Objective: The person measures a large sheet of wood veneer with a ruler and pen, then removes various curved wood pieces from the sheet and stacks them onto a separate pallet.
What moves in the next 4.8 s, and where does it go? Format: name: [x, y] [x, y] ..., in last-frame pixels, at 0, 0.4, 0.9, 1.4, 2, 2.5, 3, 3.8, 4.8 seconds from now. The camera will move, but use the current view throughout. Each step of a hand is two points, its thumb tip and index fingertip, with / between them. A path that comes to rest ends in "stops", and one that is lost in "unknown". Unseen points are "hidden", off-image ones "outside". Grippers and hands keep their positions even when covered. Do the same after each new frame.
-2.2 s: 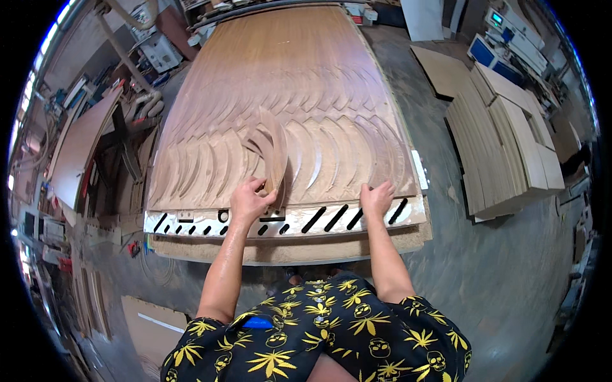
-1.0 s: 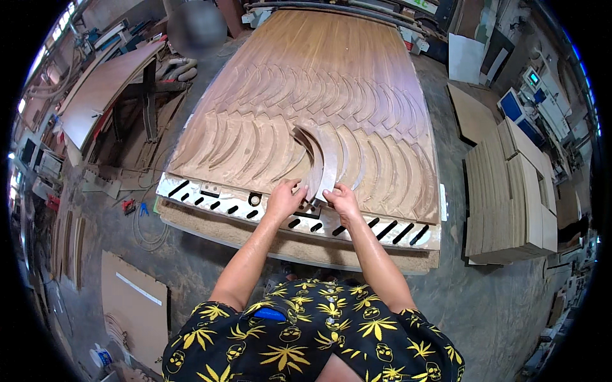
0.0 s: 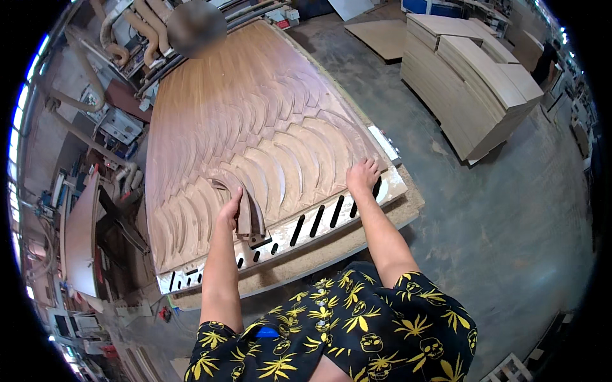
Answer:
bunch of curved wood pieces: [239, 196] [234, 198] [226, 220] [225, 221] [227, 342] outside outside outside outside
curved wood piece: [252, 196] [252, 196] [252, 196] [252, 196] [252, 196] [228, 196] [206, 196] [179, 374] outside
curved wood piece: [355, 137] [354, 134] [350, 132] [350, 130] [267, 163] [241, 177] [204, 192] [177, 376] outside
left hand: [242, 187]/[249, 199] [239, 196]/[248, 207] [230, 221]/[238, 226] [231, 221]/[242, 225] [230, 342]/[239, 338] outside/[258, 380] outside outside outside
right hand: [351, 168]/[366, 160] [356, 165]/[368, 159] [349, 165]/[369, 161] [358, 161]/[374, 158] [291, 187]/[297, 168] [264, 198]/[281, 180] [211, 210]/[221, 202] [190, 364]/[190, 363] outside

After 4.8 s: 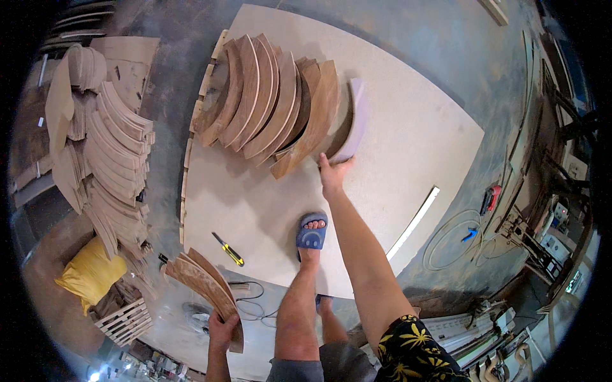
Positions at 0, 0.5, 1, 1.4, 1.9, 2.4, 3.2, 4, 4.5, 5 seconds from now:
bunch of curved wood pieces: [212, 289] [240, 254] [351, 184] [354, 140] [348, 133] [339, 130] [339, 130] hidden hidden hidden
curved wood piece: [354, 124] [335, 127] [335, 127] [335, 127] hidden hidden hidden hidden hidden hidden
curved wood piece: [357, 122] [338, 127] [338, 127] [338, 127] hidden hidden hidden hidden hidden hidden
left hand: [238, 318]/[230, 308] [265, 291]/[251, 276] [339, 230]/[312, 198] [269, 263]/[258, 250] [258, 322]/[254, 317] [277, 315]/[274, 309] [254, 310]/[243, 295] [353, 296]/[351, 284] [413, 324]/[415, 316] [406, 367]/[407, 362]
right hand: [319, 155]/[352, 154] [287, 212]/[290, 195] [343, 200]/[352, 183] [359, 129]/[367, 124] [350, 124]/[355, 119] [352, 118]/[361, 119] [354, 340]/[353, 329] [312, 342]/[315, 339] [306, 363]/[303, 359] [307, 358]/[304, 355]

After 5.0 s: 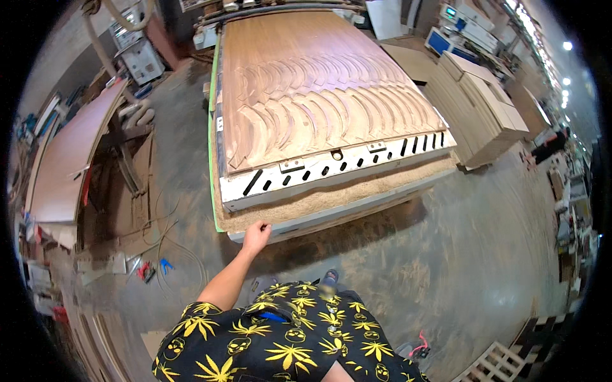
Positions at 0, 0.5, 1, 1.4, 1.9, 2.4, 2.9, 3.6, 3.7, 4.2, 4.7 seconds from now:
thin curved wood offcut: [267, 129] [267, 129] [266, 129] [260, 125] [255, 126] [278, 128] [278, 128] [288, 125] [290, 122] [282, 126] [292, 127]
bundle of thin wood offcuts: hidden hidden [295, 131] [295, 138] [277, 129] [313, 122] [334, 117] [329, 123] [327, 123] [330, 117] [362, 114]
left hand: [270, 227]/[268, 227] [266, 158]/[264, 156] [272, 154]/[268, 153] [261, 155]/[259, 158] [241, 157]/[241, 156] [258, 158]/[259, 156] [257, 159]/[257, 157] [266, 154]/[266, 153] [268, 152]/[268, 151] [263, 155]/[262, 155] [280, 155]/[278, 155]
right hand: [358, 323]/[358, 324] [384, 219]/[385, 217] [300, 139]/[306, 132] [294, 131]/[301, 124] [281, 130]/[286, 127] [316, 126]/[322, 124] [334, 122]/[340, 121] [324, 128]/[337, 126] [322, 128]/[336, 127] [327, 121]/[335, 120] [362, 120]/[368, 116]

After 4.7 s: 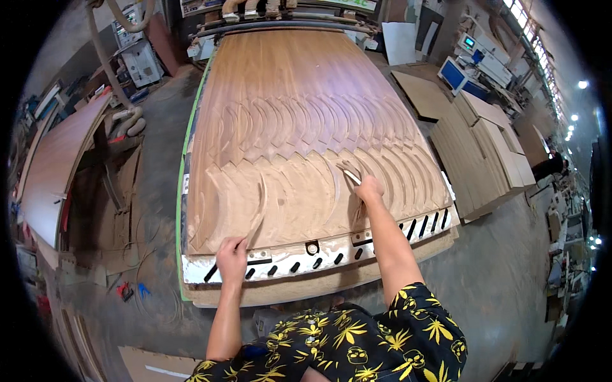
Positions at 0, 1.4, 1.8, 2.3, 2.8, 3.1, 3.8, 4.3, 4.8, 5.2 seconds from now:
thin curved wood offcut: [261, 212] [331, 183] [323, 189] [287, 258] [339, 370] [389, 376] [448, 375] [449, 329] [471, 354] [502, 374]
bundle of thin wood offcuts: [357, 181] [362, 183] [378, 179] [356, 180] [349, 181] [366, 256] outside outside outside hidden
left hand: [246, 241]/[244, 239] [322, 210]/[318, 211] [303, 210]/[299, 210] [301, 289]/[292, 287] [357, 367]/[356, 367] [398, 369]/[401, 366] [448, 369]/[446, 365] [444, 333]/[448, 328] [468, 355]/[466, 351] [496, 375]/[497, 373]
right hand: [355, 189]/[364, 184] [367, 192]/[376, 185] [382, 186]/[385, 182] [362, 176]/[368, 176] [311, 195]/[313, 186] [311, 261]/[304, 246] outside outside outside unknown

